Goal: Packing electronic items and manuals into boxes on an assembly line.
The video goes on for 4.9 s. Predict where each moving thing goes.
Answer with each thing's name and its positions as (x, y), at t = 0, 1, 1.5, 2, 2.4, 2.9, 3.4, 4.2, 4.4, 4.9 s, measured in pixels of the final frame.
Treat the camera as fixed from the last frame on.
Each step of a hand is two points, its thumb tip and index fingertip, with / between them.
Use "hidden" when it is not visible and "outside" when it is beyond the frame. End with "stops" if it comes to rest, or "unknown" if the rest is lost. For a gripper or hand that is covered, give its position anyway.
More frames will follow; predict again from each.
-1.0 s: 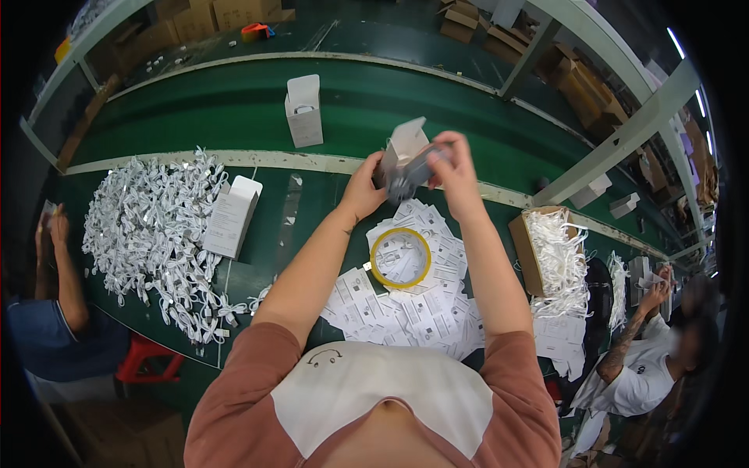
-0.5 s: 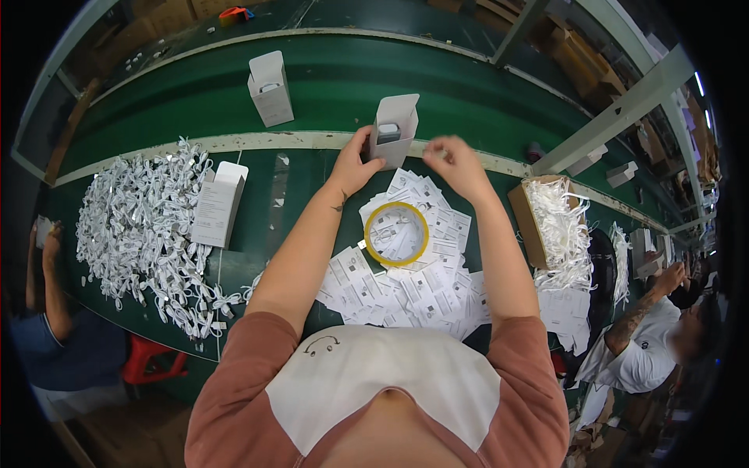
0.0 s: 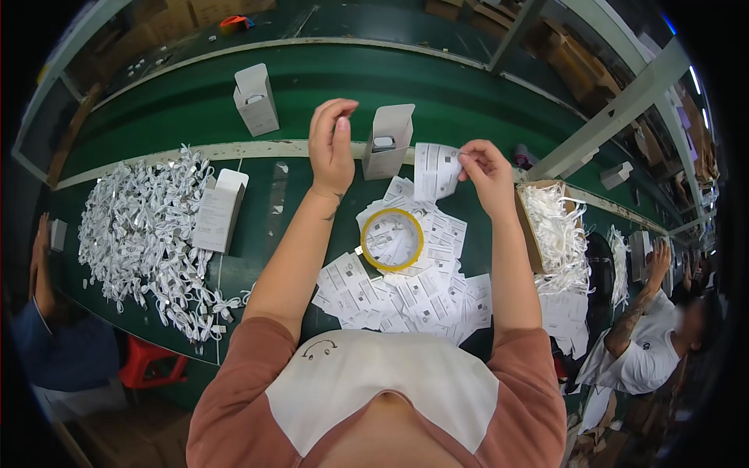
white carton with open flap: (387, 144) (389, 144) (354, 90) (266, 94) stops
white printed manual: (437, 171) (388, 137) hidden hidden hidden hidden hidden hidden hidden hidden
white carton with open flap: (582, 161) (582, 161) (582, 161) (557, 132) (514, 120) (432, 141) (429, 143) (381, 162) (371, 143) (378, 143)
pink handheld device: (524, 157) (524, 157) (524, 157) (524, 157) (524, 157) (524, 157) (483, 127) (369, 167) (357, 152) (358, 148)
white printed manual: hidden hidden hidden hidden hidden hidden hidden (410, 196) (402, 195) (433, 182)
left hand: (346, 121)/(352, 103) (383, 166)/(377, 129) (346, 110)/(335, 85) (338, 106)/(336, 84) (399, 155)/(397, 124) (407, 162)/(394, 130) (409, 168)/(394, 137) (367, 180)/(359, 147) (360, 168)/(341, 140) (344, 156)/(322, 126)
right hand: (458, 161)/(458, 156) (407, 138)/(398, 128) (473, 128)/(478, 106) (520, 133)/(534, 131) (494, 134)/(502, 116) (468, 136)/(472, 114) (480, 121)/(488, 110) (415, 205)/(418, 191) (414, 200)/(419, 196) (453, 170)/(450, 166)

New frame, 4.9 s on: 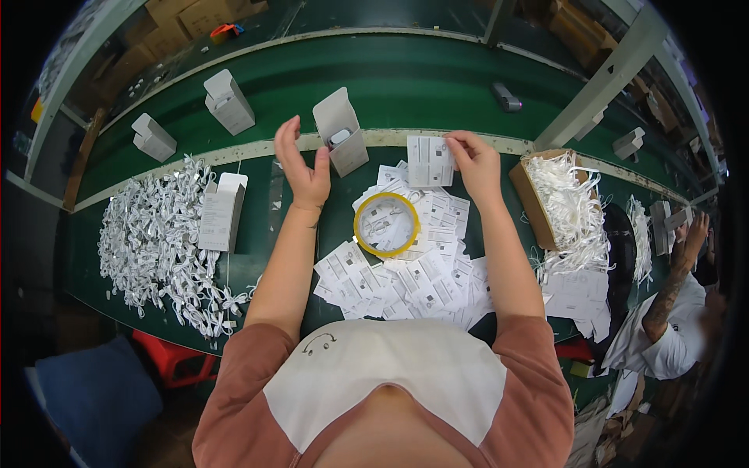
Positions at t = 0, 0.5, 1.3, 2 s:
white carton with open flap: (342, 135) (342, 135) (348, 134) (318, 94)
white printed manual: (429, 161) (404, 155) (338, 128) hidden
left hand: (330, 145)/(304, 119) (394, 146)/(404, 140) (344, 157)/(328, 125) (311, 127)/(298, 108)
right hand: (448, 147)/(445, 143) (441, 170)/(432, 156) (351, 128)/(337, 120) (486, 100)/(503, 82)

